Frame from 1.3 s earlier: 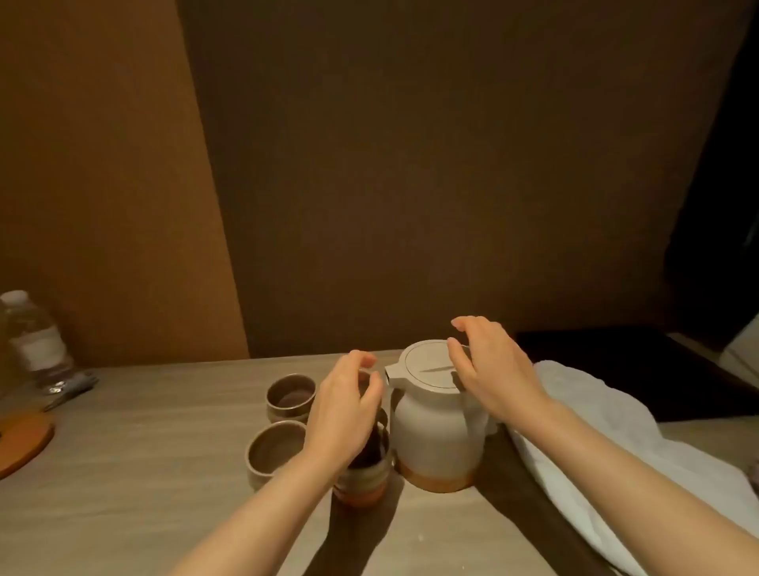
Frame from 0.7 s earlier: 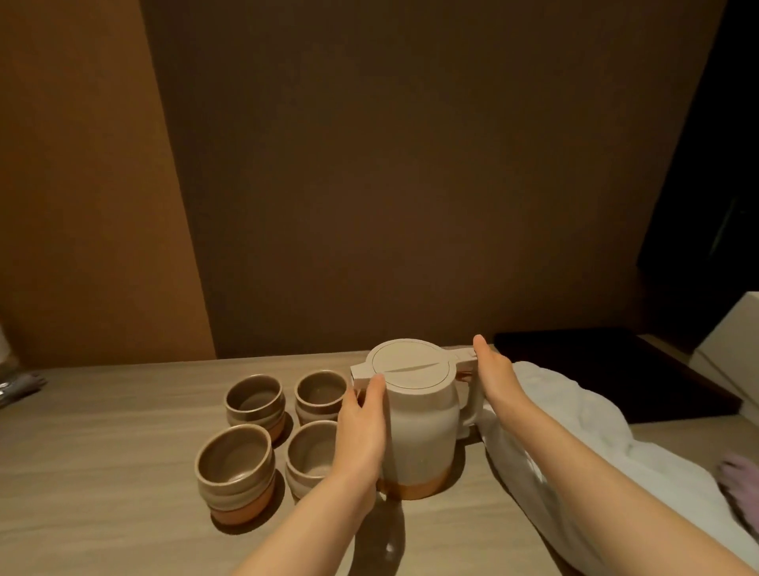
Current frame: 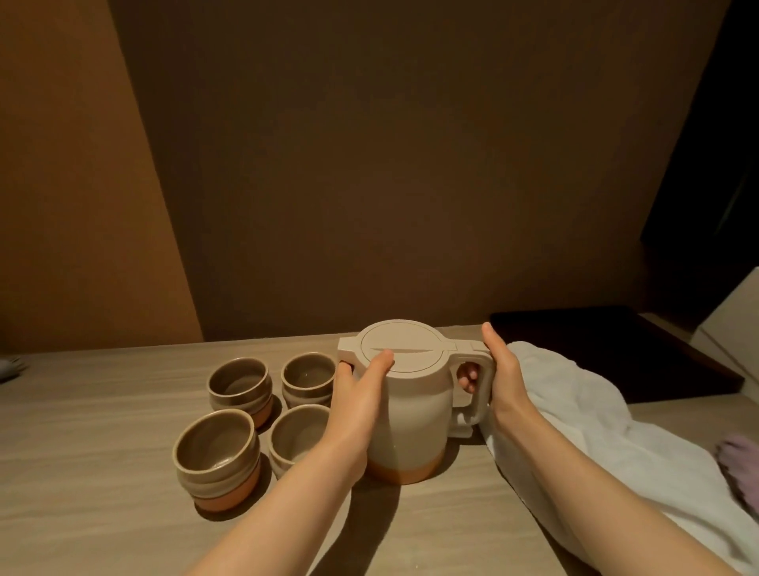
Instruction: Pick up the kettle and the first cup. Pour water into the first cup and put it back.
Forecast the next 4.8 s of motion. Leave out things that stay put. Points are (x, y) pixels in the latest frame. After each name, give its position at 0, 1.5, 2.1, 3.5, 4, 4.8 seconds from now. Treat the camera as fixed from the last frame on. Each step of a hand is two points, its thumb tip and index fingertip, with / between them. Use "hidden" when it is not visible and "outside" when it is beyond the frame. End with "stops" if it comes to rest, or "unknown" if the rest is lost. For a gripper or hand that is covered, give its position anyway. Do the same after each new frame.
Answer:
white kettle with orange base: (406, 403) (432, 445) (450, 458) (430, 513) (433, 530) (430, 529)
beige ceramic cup with orange base: (298, 443) (304, 461) (308, 451) (261, 442) (259, 458) (259, 470)
left hand: (386, 349)/(356, 355) (314, 490)/(276, 448) (351, 468)/(274, 438) (305, 501)/(254, 391) (300, 522)/(254, 404) (299, 530)/(250, 414)
right hand: (481, 322)/(454, 360) (573, 316)/(563, 382) (575, 332)/(574, 409) (547, 345)/(559, 442) (517, 353)/(534, 439) (502, 352)/(512, 433)

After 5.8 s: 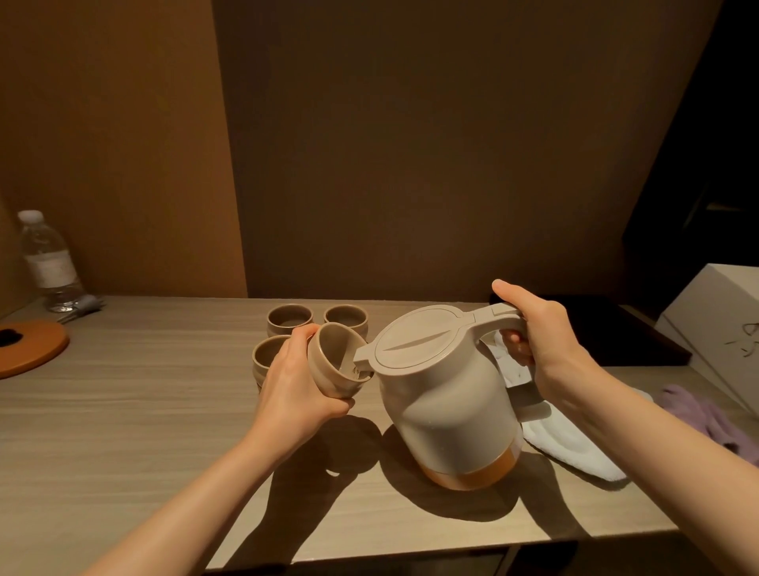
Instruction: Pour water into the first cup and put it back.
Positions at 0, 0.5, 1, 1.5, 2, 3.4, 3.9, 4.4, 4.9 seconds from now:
white kettle with orange base: (446, 399) (446, 402) (447, 402) (450, 402) (450, 398) (460, 392) (458, 385) (449, 370) (445, 372)
beige ceramic cup with orange base: (333, 361) (333, 366) (334, 370) (337, 372) (339, 373) (351, 372) (357, 368) (360, 363) (351, 369)
left hand: (359, 405)/(327, 329) (360, 408)/(324, 332) (360, 413)/(324, 335) (365, 414)/(328, 338) (364, 416)/(329, 340) (381, 410)/(339, 341) (395, 396)/(338, 338) (398, 384)/(343, 337) (385, 386)/(331, 347)
right hand: (496, 280)/(496, 324) (492, 281)/(492, 324) (490, 282)/(493, 325) (490, 282)/(494, 325) (487, 277)/(491, 319) (499, 273)/(496, 311) (514, 282)/(517, 324) (511, 286)/(508, 321) (508, 292)/(503, 324)

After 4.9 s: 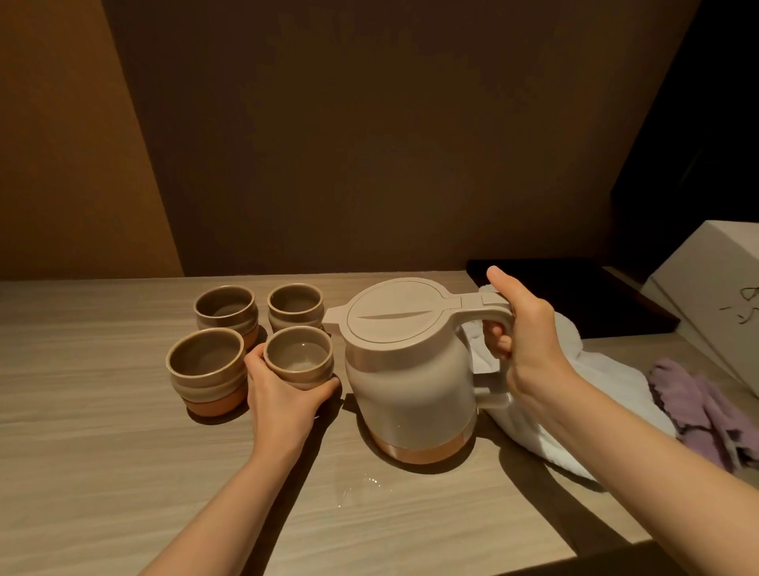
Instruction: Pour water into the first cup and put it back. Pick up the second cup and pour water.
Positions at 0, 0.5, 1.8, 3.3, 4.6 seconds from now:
white kettle with orange base: (410, 373) (406, 391) (392, 419) (368, 422) (358, 413)
beige ceramic cup with orange base: (300, 365) (282, 360) stops
beige ceramic cup with orange base: (209, 373) (209, 373) (203, 375) (239, 389) (231, 394)
left hand: (342, 383)/(273, 340) (323, 418)/(261, 353) (241, 386)/(172, 348) (274, 441)/(219, 352) (269, 445)/(210, 357)
right hand: (489, 268)/(483, 310) (485, 275)/(485, 328) (473, 287)/(473, 352) (417, 278)/(437, 347) (392, 272)/(422, 330)

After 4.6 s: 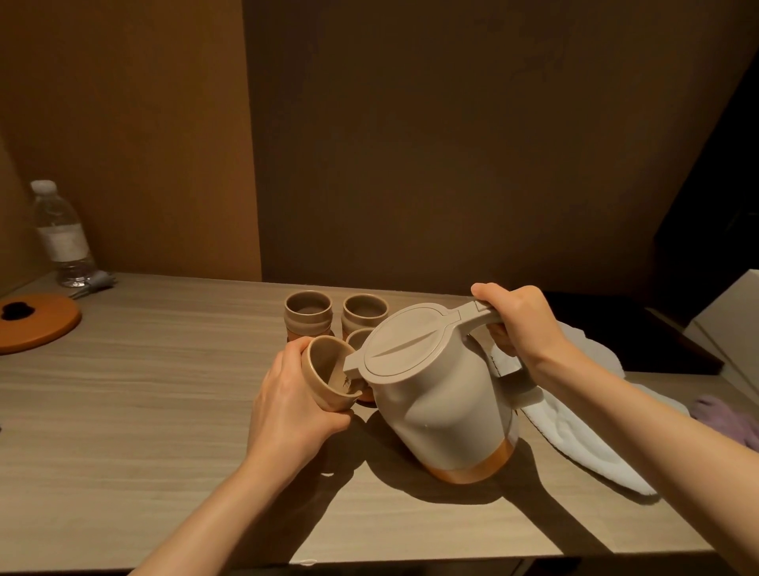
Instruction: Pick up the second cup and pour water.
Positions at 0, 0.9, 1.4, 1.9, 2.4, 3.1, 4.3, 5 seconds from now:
white kettle with orange base: (440, 394) (435, 393) (433, 393) (432, 394) (428, 395) (426, 394) (423, 394) (429, 396)
beige ceramic cup with orange base: (326, 374) (322, 376) (320, 379) (318, 382) (316, 387) (314, 390) (311, 394) (318, 398)
left hand: (355, 419)/(316, 341) (350, 422)/(312, 346) (349, 424)/(310, 348) (349, 425)/(310, 353) (346, 430)/(306, 358) (348, 429)/(305, 360) (349, 432)/(303, 366) (357, 435)/(308, 369)
right hand: (472, 285)/(499, 330) (461, 283)/(485, 325) (458, 284)/(481, 324) (455, 285)/(481, 327) (448, 286)/(473, 327) (445, 284)/(469, 327) (438, 283)/(459, 327) (452, 288)/(477, 329)

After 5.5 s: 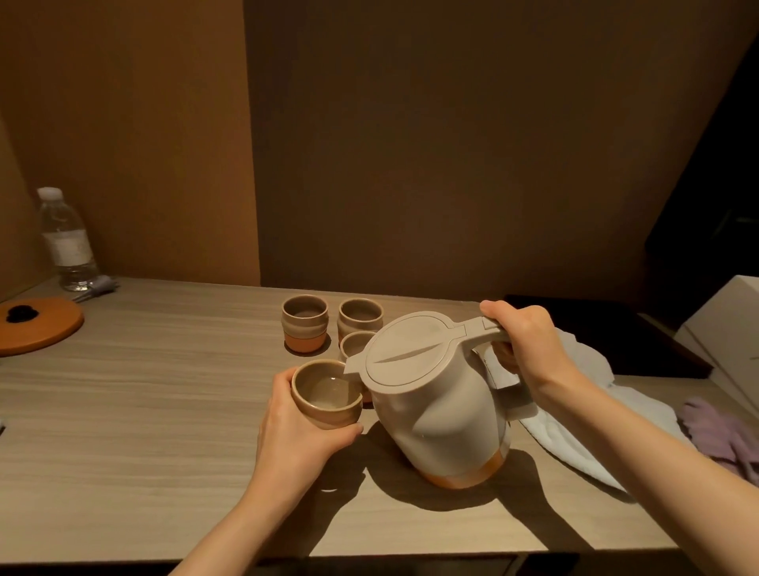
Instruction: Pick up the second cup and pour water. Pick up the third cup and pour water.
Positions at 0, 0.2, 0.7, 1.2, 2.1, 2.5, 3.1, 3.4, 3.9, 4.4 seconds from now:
white kettle with orange base: (436, 401) (443, 403) (454, 406) (456, 405) (458, 403) (458, 401) (460, 402) (460, 407) (463, 431) (456, 433)
beige ceramic cup with orange base: (327, 398) (325, 399) (302, 373) (301, 362) stops
beige ceramic cup with orange base: (361, 319) (361, 319) (361, 319) (361, 319) (361, 319) (364, 319) (364, 297) (365, 282) (325, 366) (334, 400)
left hand: (368, 432)/(313, 369) (365, 429)/(310, 368) (336, 387)/(283, 343) (332, 374)/(281, 338) (364, 315)/(342, 288) (381, 327)/(349, 307) (386, 303)/(350, 274) (392, 286)/(352, 252) (357, 381)/(314, 327) (367, 440)/(330, 364)
right hand: (481, 303)/(505, 349) (493, 308)/(513, 352) (519, 317)/(525, 354) (524, 323)/(530, 360) (525, 322)/(531, 358) (527, 322)/(532, 361) (533, 324)/(538, 365) (537, 330)/(538, 371) (547, 342)/(545, 385) (526, 334)/(536, 374)

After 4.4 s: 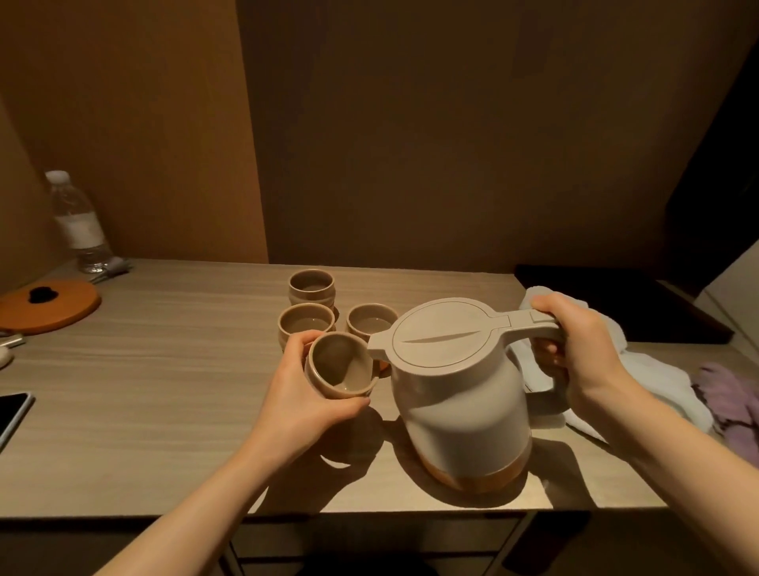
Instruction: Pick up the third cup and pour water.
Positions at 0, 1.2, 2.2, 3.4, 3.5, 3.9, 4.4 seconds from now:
white kettle with orange base: (459, 397) (439, 387) (425, 385) (421, 384) stops
beige ceramic cup with orange base: (339, 368) (328, 349) (311, 366) (305, 372) stops
left hand: (372, 406)/(334, 333) (355, 391)/(327, 306) (341, 403)/(308, 331) (343, 409)/(303, 339) (343, 408)/(305, 339) (343, 412)/(302, 342) (342, 410)/(300, 344)
right hand: (531, 298)/(540, 337) (486, 276)/(506, 318) (449, 270)/(470, 312) (441, 266)/(463, 310) (441, 267)/(462, 311) (437, 265)/(457, 312) (436, 267)/(455, 308)

